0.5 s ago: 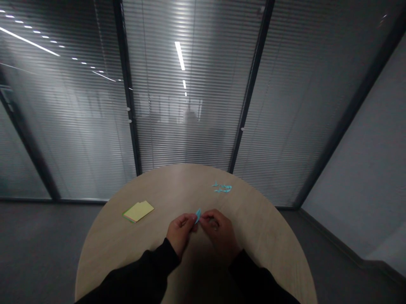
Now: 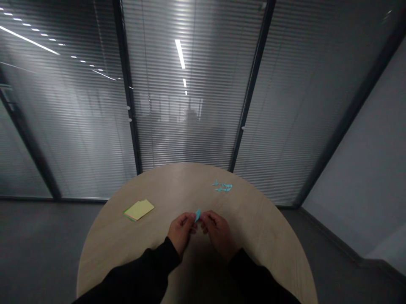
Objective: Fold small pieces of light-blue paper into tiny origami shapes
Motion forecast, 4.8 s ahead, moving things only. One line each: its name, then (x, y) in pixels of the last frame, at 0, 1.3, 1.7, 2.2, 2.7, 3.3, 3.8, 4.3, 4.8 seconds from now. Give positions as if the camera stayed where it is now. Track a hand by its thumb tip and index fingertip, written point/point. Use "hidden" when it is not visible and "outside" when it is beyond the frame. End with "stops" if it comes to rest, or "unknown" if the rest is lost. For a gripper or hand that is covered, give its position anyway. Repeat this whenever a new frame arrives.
left hand: (196, 214)/(198, 219) (198, 214)/(199, 214) (200, 218)/(200, 210) (197, 216)/(195, 214) (197, 215)/(195, 215) (195, 215)/(195, 215) (198, 217)/(197, 217) (200, 221)/(198, 218) (199, 218)/(196, 214)
right hand: (203, 214)/(200, 221) (202, 221)/(200, 222) (205, 221)/(199, 220) (200, 224)/(197, 220) (197, 228)/(196, 219) (201, 225)/(199, 220) (200, 220)/(199, 217) (203, 220)/(200, 219) (199, 218)/(199, 219)

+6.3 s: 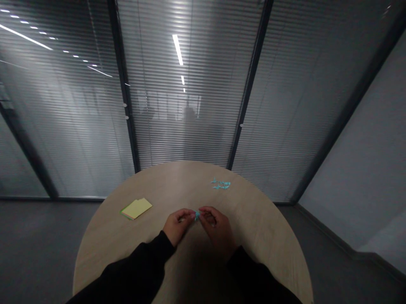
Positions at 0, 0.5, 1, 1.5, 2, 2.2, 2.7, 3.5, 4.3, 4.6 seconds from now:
right hand: (200, 215)/(199, 211) (201, 216)/(198, 217) (202, 221)/(198, 224) (203, 220)/(199, 223) (201, 217)/(200, 214) (201, 216)/(201, 209) (202, 216)/(200, 216) (204, 216)/(199, 218) stops

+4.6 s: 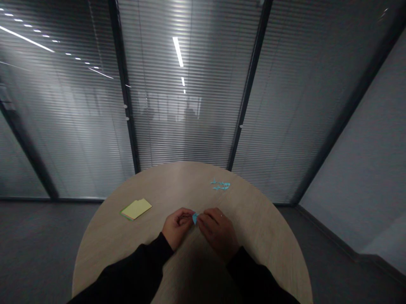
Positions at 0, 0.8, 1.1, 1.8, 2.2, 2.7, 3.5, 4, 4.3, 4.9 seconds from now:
left hand: (196, 220)/(195, 215) (197, 221)/(195, 218) (198, 222)/(195, 219) (196, 220)/(194, 217) (196, 221)/(195, 218) (199, 225)/(196, 220) (197, 224)/(198, 222) (197, 226)/(199, 223) (198, 223)/(196, 216) (198, 223)/(196, 218)

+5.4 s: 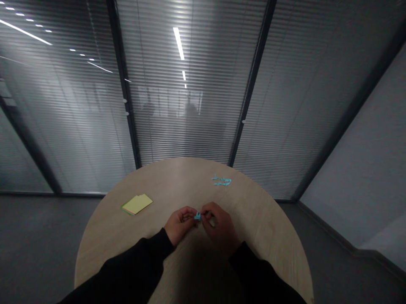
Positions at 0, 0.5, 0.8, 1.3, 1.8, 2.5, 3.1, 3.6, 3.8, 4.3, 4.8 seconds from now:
left hand: (199, 220)/(197, 215) (193, 216)/(198, 214) (194, 217)/(199, 214) (194, 217)/(199, 212) (193, 214)/(197, 210) (199, 217)/(199, 213) (199, 216)/(195, 212) (198, 219)/(196, 215) (199, 217)/(196, 214) stops

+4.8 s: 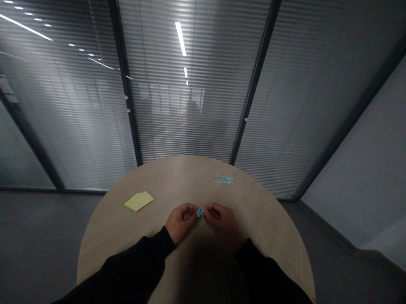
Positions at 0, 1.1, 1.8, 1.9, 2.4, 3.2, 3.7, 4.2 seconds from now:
left hand: (203, 215)/(200, 213) (203, 216)/(201, 214) (201, 213)/(197, 208) (201, 213)/(198, 209) (199, 215)/(199, 211) (201, 216)/(201, 217) (204, 219)/(201, 222) (201, 216)/(202, 219)

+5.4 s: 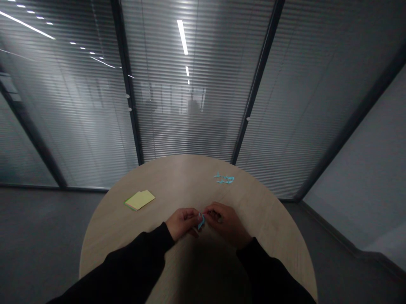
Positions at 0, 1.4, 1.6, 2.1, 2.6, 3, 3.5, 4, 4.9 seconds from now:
small folded light-blue paper: (202, 221) (199, 218) (200, 219) (199, 217) (199, 218) (199, 215) (199, 217) (197, 214) (199, 218)
left hand: (203, 218)/(203, 222) (201, 211)/(199, 214) stops

